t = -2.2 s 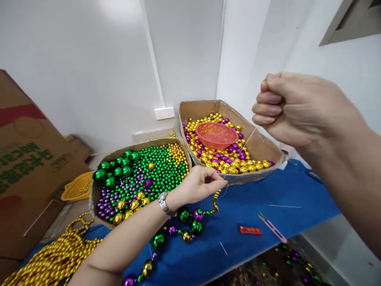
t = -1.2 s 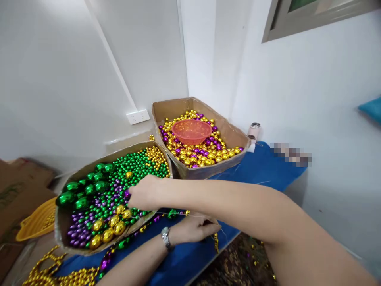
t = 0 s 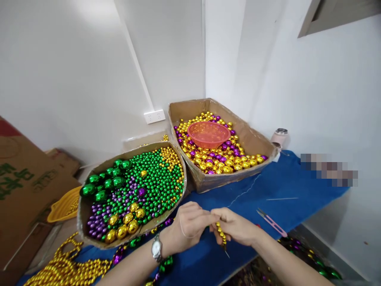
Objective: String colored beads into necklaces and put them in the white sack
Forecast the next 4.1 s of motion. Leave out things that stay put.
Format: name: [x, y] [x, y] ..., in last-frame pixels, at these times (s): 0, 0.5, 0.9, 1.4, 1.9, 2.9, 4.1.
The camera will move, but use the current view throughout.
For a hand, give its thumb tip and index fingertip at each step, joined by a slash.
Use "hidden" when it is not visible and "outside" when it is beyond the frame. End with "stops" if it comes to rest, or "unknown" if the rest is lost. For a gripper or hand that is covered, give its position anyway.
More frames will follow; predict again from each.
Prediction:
green, purple and gold bead necklace: [164, 250] [167, 249] [163, 251] [161, 254] [165, 256] [172, 258] [186, 257]
left hand: [207, 220]/[223, 218] [210, 213]/[210, 207] [209, 218]/[219, 211] [202, 217]/[208, 213] [188, 208]/[189, 217] [193, 179]/[193, 185] [210, 217]/[219, 220]
right hand: [209, 214]/[210, 227] [212, 241]/[217, 251] [209, 216]/[205, 223] [210, 218]/[214, 226] [212, 217]/[213, 226] [210, 184]/[220, 191] [215, 210]/[216, 227]

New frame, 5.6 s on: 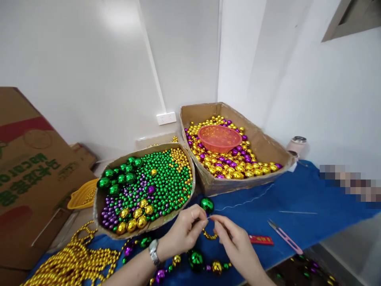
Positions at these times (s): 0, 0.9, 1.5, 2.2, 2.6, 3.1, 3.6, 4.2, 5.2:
thin white thread: [247, 201] [237, 200] [240, 199] stops
left hand: [207, 220]/[206, 227] [198, 220]/[196, 223] [194, 219]/[195, 222] [197, 222]/[197, 228] [179, 208]/[178, 217] [178, 205]/[187, 213] [203, 213]/[205, 222] [201, 208]/[203, 214] [189, 208]/[188, 216]
right hand: [216, 224]/[210, 221] [206, 214]/[205, 221] [201, 215]/[201, 221] [207, 214]/[205, 222] [224, 204]/[224, 216] [221, 218]/[222, 230] [207, 203]/[201, 202] [202, 223]/[199, 219] [228, 208]/[229, 220]

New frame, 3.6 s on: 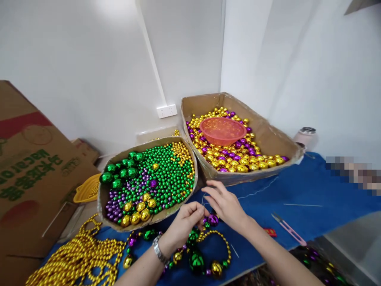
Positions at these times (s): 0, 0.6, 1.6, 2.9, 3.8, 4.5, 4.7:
green, purple and gold bead necklace: [186, 251] [185, 249] [186, 250] [193, 251] [196, 245] [193, 246] [197, 244]
pink thread snips: [289, 230] [289, 230] [289, 230] [289, 230] [271, 214] [223, 219] [255, 207]
thin white thread: [250, 195] [248, 194] [248, 194] [260, 193] [243, 192] [240, 193] [243, 193]
left hand: [206, 208]/[208, 217] [204, 204]/[206, 209] [192, 203]/[191, 211] [224, 223]/[223, 209] [216, 225]/[216, 210] [217, 227]/[218, 208] [211, 220]/[211, 201]
right hand: [210, 198]/[204, 197] [205, 217]/[202, 213] [232, 203]/[233, 215] [225, 185]/[222, 195] [272, 215]/[267, 214] [223, 218]/[217, 220] [253, 207]/[248, 205]

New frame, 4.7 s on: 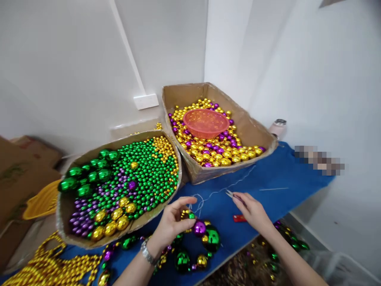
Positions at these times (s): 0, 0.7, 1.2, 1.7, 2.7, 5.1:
green, purple and gold bead necklace: [181, 250] [183, 252] [179, 256] [179, 257] [172, 257] hidden
pink thread snips: [237, 199] [255, 205] stops
red lighter: [240, 218] [232, 211] [210, 215] [209, 215] [239, 216] hidden
thin white thread: [226, 188] [228, 188] [227, 188] [228, 187] [236, 183] [236, 183]
left hand: [195, 222]/[195, 201] [197, 224]/[196, 195] [202, 236]/[202, 202] [203, 237]/[202, 202] [213, 192]/[203, 166] unknown
right hand: [235, 199]/[230, 196] [235, 213]/[227, 211] [204, 214]/[208, 220] [203, 212]/[206, 217] [227, 211]/[226, 201] unknown

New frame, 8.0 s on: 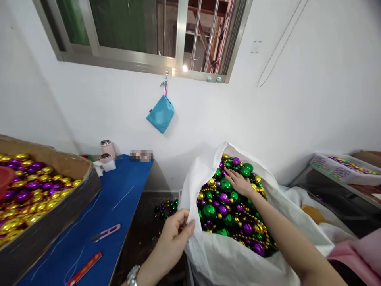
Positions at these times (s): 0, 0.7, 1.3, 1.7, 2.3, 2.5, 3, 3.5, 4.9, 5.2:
pink thread snips: [107, 233] [107, 233] [107, 233] [107, 233] [104, 240] [102, 243] [104, 241] [106, 239] outside outside
red lighter: [85, 269] [85, 269] outside outside stops
white sack of necklaces: [241, 218] [186, 227] hidden hidden hidden hidden hidden hidden hidden hidden
thin white thread: [65, 238] [65, 238] [65, 238] [65, 238] [65, 238] [65, 238] [65, 238] [65, 238] outside outside
left hand: [195, 216]/[199, 218] outside outside outside outside outside outside outside unknown

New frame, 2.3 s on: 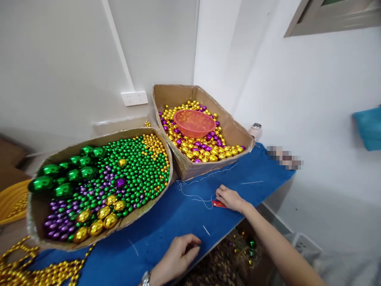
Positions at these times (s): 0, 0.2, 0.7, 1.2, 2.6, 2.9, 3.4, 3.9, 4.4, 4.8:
pink thread snips: [234, 196] [233, 197] [235, 197] [237, 197] [223, 206] stops
long gold bead strand: [39, 270] [39, 270] hidden hidden outside outside hidden outside outside outside
thin white thread: [192, 193] [192, 193] [192, 193] [192, 193] [181, 200] [174, 194] [178, 193] stops
left hand: [199, 248]/[202, 246] [198, 245]/[201, 244] [194, 249]/[196, 247] [197, 249]/[200, 247] [126, 249]/[133, 247] [143, 241]/[147, 245] [156, 241]/[158, 246] [152, 234]/[153, 239] [157, 235]/[160, 241] [155, 237]/[159, 243]
right hand: [217, 199]/[217, 195] [229, 202]/[231, 204] [219, 197]/[218, 194] [240, 206]/[241, 201] [191, 213]/[187, 215] [166, 246]/[163, 254] [164, 231]/[162, 239] [163, 232]/[157, 234] [161, 242]/[153, 239] [164, 232]/[159, 231]

